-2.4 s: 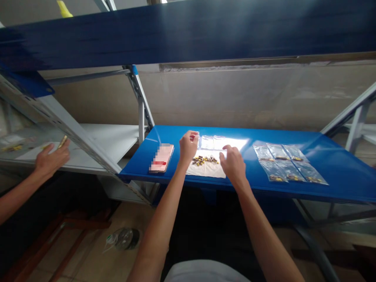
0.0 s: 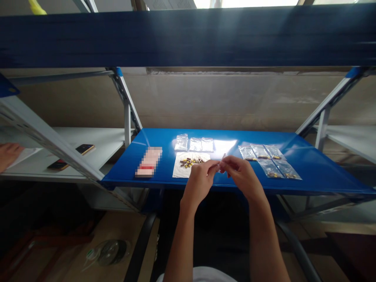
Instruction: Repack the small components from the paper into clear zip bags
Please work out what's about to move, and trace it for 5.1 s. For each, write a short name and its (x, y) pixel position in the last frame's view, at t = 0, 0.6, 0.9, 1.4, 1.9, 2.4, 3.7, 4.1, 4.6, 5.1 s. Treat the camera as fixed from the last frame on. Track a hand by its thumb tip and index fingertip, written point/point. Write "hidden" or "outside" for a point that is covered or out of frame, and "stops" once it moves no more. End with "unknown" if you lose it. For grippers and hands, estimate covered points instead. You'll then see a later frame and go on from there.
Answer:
clear zip bag: (220, 164) (214, 162) (211, 161) (211, 164) (207, 166) (205, 165) (198, 149) (196, 157) (198, 159) (199, 161)
left hand: (220, 165)/(226, 165) (214, 165)/(219, 169) (215, 165)/(219, 168) (216, 172)/(211, 177) (203, 167)/(209, 167) (199, 166)/(207, 162) (191, 151)/(194, 152) (191, 160)/(190, 154) (197, 167)/(196, 159) (197, 167)/(196, 159)
right hand: (220, 163)/(220, 167) (215, 162)/(217, 168) (214, 164)/(215, 166) (215, 168)/(216, 173) (211, 167)/(211, 172) (210, 167)/(208, 171) (202, 144)/(206, 145) (201, 151)/(203, 156) (199, 158)/(196, 156) (200, 157)/(200, 155)

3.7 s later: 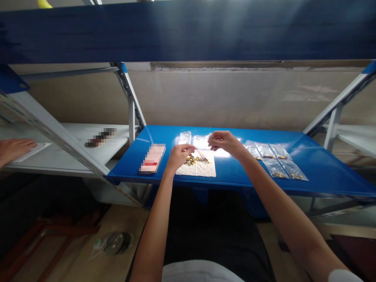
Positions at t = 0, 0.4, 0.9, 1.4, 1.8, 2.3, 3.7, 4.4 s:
clear zip bag: (202, 146) (198, 155) (200, 157) (202, 159) (202, 157) (214, 147) (200, 141) (199, 141)
left hand: (195, 148)/(197, 149) (194, 157)/(194, 152) (200, 164)/(200, 157) (200, 165)/(199, 157) (199, 165)/(198, 156) (196, 162)/(197, 157) (200, 139)/(202, 138) (223, 143)/(229, 143)
right hand: (206, 141)/(210, 143) (205, 149)/(206, 153) (202, 156)/(199, 154) (203, 154)/(203, 153) (205, 151)/(206, 149) (217, 143)/(222, 145) (202, 143)/(202, 141) (231, 149)/(228, 147)

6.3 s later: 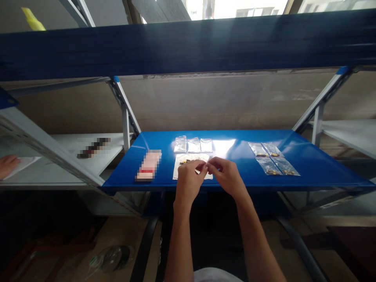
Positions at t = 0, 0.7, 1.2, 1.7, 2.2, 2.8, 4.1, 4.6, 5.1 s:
clear zip bag: (207, 163) (205, 163) (204, 158) (195, 149) (191, 151) (192, 149) (206, 143) stops
left hand: (206, 165)/(209, 165) (199, 161)/(201, 156) (188, 151)/(188, 147) (192, 152)/(193, 147) (187, 156)/(189, 150) (187, 156)/(189, 152) (204, 139)/(206, 136) (210, 147)/(213, 143) (255, 163)/(252, 157)
right hand: (209, 165)/(207, 169) (216, 158)/(214, 157) (212, 152)/(213, 155) (198, 143)/(199, 150) (191, 149)/(190, 150) (192, 146)/(190, 146) (210, 145)/(209, 142) (222, 149)/(222, 144) (271, 172)/(270, 170)

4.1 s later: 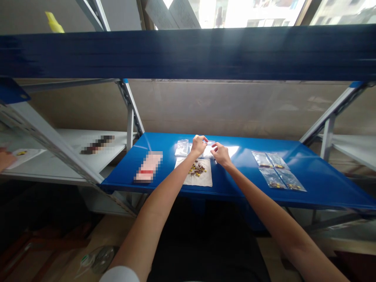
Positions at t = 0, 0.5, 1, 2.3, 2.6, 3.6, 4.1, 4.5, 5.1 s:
clear zip bag: (273, 179) (273, 179) (268, 178) (223, 180) (221, 181) (215, 177) (209, 176) (206, 172) (195, 153)
left hand: (206, 144)/(208, 142) (211, 153)/(215, 150) (258, 174)/(255, 167) (226, 177)/(224, 183) (227, 180)/(222, 184) (211, 173)/(210, 177) (207, 177)/(215, 173) (203, 168)/(205, 164) (191, 161)/(188, 152)
right hand: (212, 151)/(212, 148) (224, 156)/(224, 150) (275, 185)/(273, 183) (221, 176)/(222, 180) (221, 177)/(219, 180) (217, 177)/(218, 183) (211, 176)/(215, 186) (214, 169)/(213, 166) (203, 151)/(203, 156)

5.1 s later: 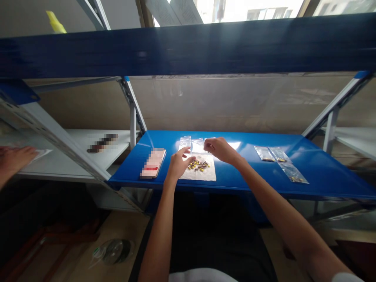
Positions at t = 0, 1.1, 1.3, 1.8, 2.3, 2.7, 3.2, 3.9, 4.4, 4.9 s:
clear zip bag: (264, 154) (264, 154) (264, 154) (264, 154) (264, 154) (264, 154) (264, 154) (261, 160) (224, 163) (215, 167)
left hand: (195, 157)/(191, 148) (196, 159)/(195, 155) (195, 156)/(194, 151) (198, 148)/(198, 144) (197, 136)/(197, 134) (197, 139)/(200, 137) (234, 151)/(240, 148) (254, 155)/(256, 155) (229, 167)/(229, 168) (218, 169)/(217, 171)
right hand: (206, 147)/(207, 151) (198, 146)/(197, 146) (200, 144)/(200, 143) (209, 149)/(212, 147) (204, 146)/(205, 142) (202, 146)/(201, 143) (241, 152)/(239, 147) (262, 164)/(259, 167) (224, 164)/(220, 168) (216, 165)/(214, 169)

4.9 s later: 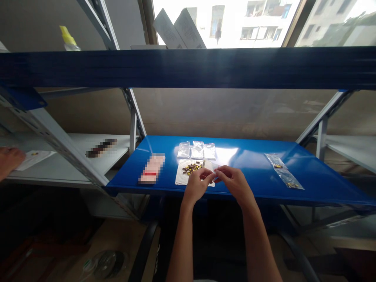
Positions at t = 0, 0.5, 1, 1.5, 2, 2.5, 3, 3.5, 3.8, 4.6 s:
clear zip bag: (214, 172) (216, 168) (209, 167) (210, 174) (210, 172) (209, 170) (207, 154) (202, 157) (204, 156) (204, 155)
left hand: (217, 174)/(215, 177) (216, 173)/(214, 176) (214, 173)/(213, 176) (203, 169)/(205, 170) (213, 171)/(213, 168) (206, 174)/(206, 166) (201, 158)/(202, 151) (202, 164)/(204, 156) stops
right hand: (215, 171)/(213, 174) (213, 173)/(210, 175) (214, 174)/(210, 175) (217, 175)/(218, 182) (210, 173)/(212, 180) (215, 171)/(215, 173) (212, 151)/(212, 156) (203, 157)/(207, 158) (206, 155)/(209, 157) (208, 151)/(208, 154)

